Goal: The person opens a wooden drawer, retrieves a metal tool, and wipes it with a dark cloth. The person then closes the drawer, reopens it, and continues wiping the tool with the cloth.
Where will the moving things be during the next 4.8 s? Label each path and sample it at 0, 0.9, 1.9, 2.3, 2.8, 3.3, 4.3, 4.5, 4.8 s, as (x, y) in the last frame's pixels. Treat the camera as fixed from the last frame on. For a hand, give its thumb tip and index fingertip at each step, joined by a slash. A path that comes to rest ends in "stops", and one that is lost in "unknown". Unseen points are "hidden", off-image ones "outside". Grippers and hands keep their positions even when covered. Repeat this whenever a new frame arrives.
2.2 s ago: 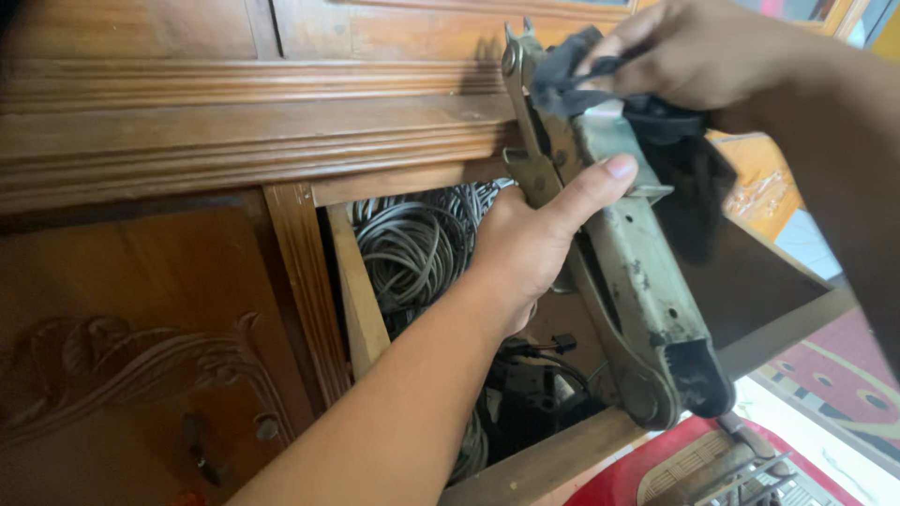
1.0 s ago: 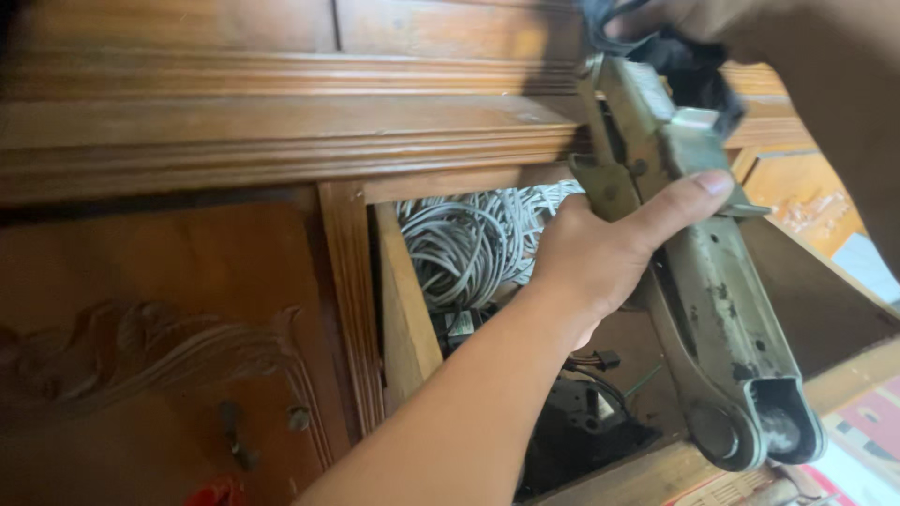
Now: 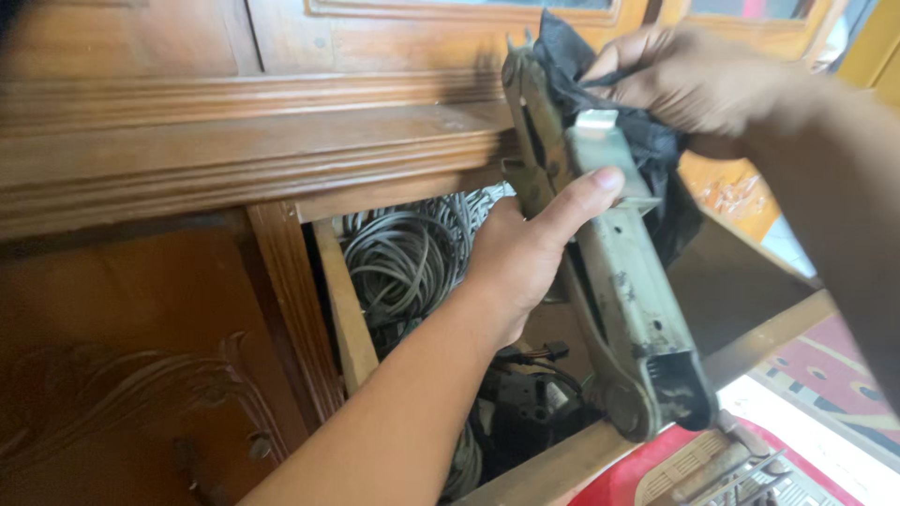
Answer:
metal scissor jack: (602, 232) (682, 259) (767, 291) (762, 297) (738, 303) (772, 277) (823, 254) (830, 248) (836, 244)
dark cloth: (640, 141) (752, 309) (855, 375) outside (796, 204) (779, 337) (787, 265) (767, 269) (774, 275)
left hand: (602, 184)/(588, 195) (734, 227)/(697, 244) (815, 235)/(782, 262) (783, 236)/(777, 259) (751, 221)/(763, 247) (780, 205)/(800, 231) (792, 214)/(798, 239) stops
right hand: (577, 97)/(574, 100) (773, 201)/(731, 207) (890, 320)/(853, 308) outside (807, 236)/(804, 227) (843, 407)/(814, 365) (814, 341)/(786, 302) (788, 345)/(779, 306) (787, 334)/(796, 301)

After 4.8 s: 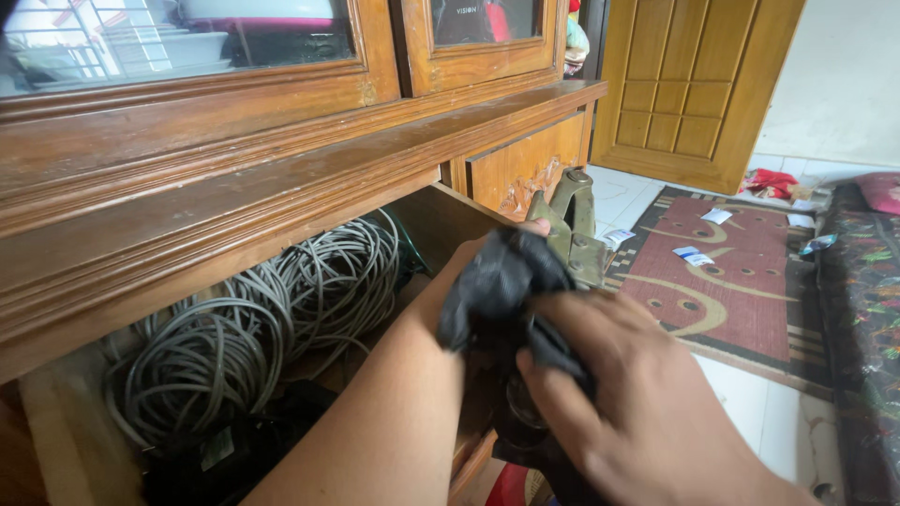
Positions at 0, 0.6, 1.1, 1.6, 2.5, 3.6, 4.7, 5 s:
metal scissor jack: (574, 242) (564, 255) (548, 294) (558, 257) (542, 269) (517, 275) (534, 286) (522, 303)
dark cloth: (506, 302) (517, 363) (586, 466) (592, 462) (556, 441) (603, 300) (600, 305) (622, 370)
left hand: (534, 225)/(552, 242) (531, 227)/(546, 246) (547, 232)/(558, 249) (543, 209)/(560, 221) (424, 160)/(546, 177) (467, 178)/(505, 155) (478, 163)/(527, 157) (481, 179)/(537, 178)
right hand: (526, 360)/(532, 321) (569, 379)/(566, 352) (552, 319)/(527, 356) (554, 313)/(534, 323) (608, 261)/(545, 275) (540, 201)/(533, 203) (509, 195)/(519, 186) (530, 280)/(525, 268)

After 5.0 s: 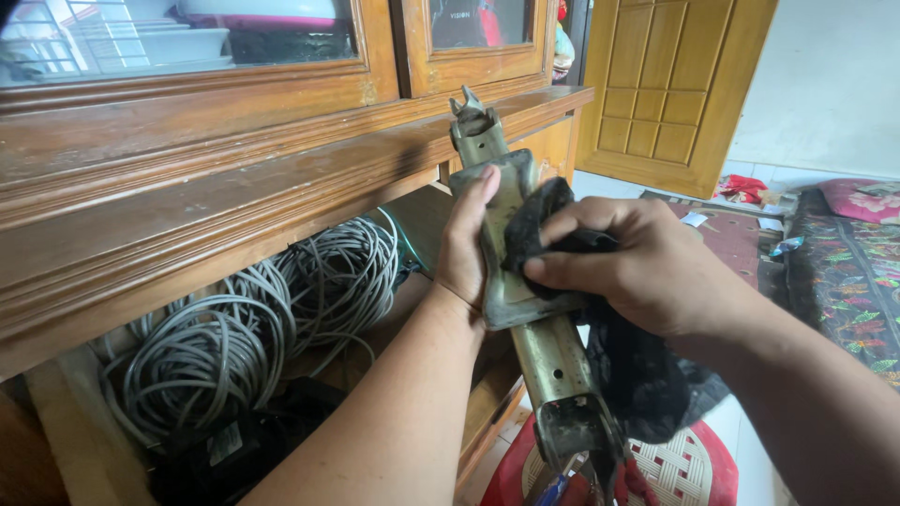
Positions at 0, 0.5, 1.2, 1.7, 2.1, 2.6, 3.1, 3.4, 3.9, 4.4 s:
metal scissor jack: (523, 288) (547, 276) (541, 283) (549, 281) (536, 276) (548, 285) (558, 281) (545, 280) (554, 289) (563, 284)
dark cloth: (619, 344) (558, 146) (557, 183) (568, 172) (633, 369) (573, 203) (570, 190) (604, 284) (584, 234) (581, 210)
left hand: (484, 170)/(536, 170) (480, 156)/(552, 163) (499, 169)/(555, 184) (498, 168)/(551, 172) (507, 164)/(562, 187) (513, 162)/(577, 192) (515, 163)/(577, 187) (515, 168)/(581, 197) (521, 168)/(586, 200) (542, 166)/(590, 204)
right hand: (533, 263)/(527, 253) (526, 197)/(547, 173) (516, 212)/(529, 210) (520, 205)/(541, 196) (558, 277)/(565, 269) (547, 227)/(577, 163) (554, 208)/(571, 175) (573, 291)/(572, 250) (558, 255)/(575, 215) (562, 229)/(580, 196)

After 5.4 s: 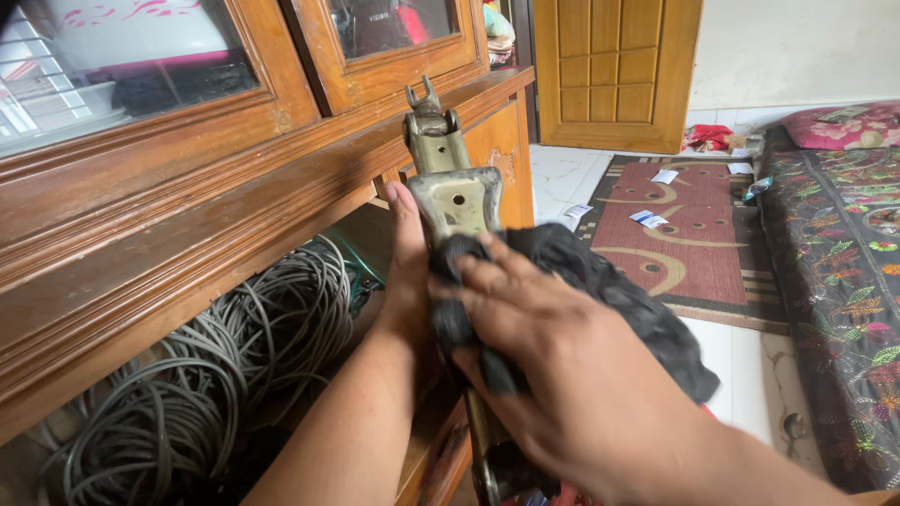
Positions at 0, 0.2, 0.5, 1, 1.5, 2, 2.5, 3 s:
metal scissor jack: (461, 225) (470, 313) (475, 312) (484, 286) (511, 308) (527, 318) (662, 304) (721, 281)
dark cloth: (591, 288) (547, 242) (481, 220) (522, 257) (580, 322) (591, 386) (620, 374) (799, 364)
left hand: (371, 182)/(493, 185) (384, 190)/(508, 190) (389, 181)/(494, 183) (444, 187)/(515, 193) (475, 217)/(506, 235) (505, 247)/(470, 235) (520, 256)/(488, 233) (585, 306)/(572, 267)
right hand: (466, 353)/(450, 280) (463, 310)/(446, 248) (464, 298)/(436, 215) (452, 331)/(504, 197) (531, 284)/(518, 237) (548, 278)/(530, 278) (668, 250)/(639, 268) (723, 255)/(694, 266)

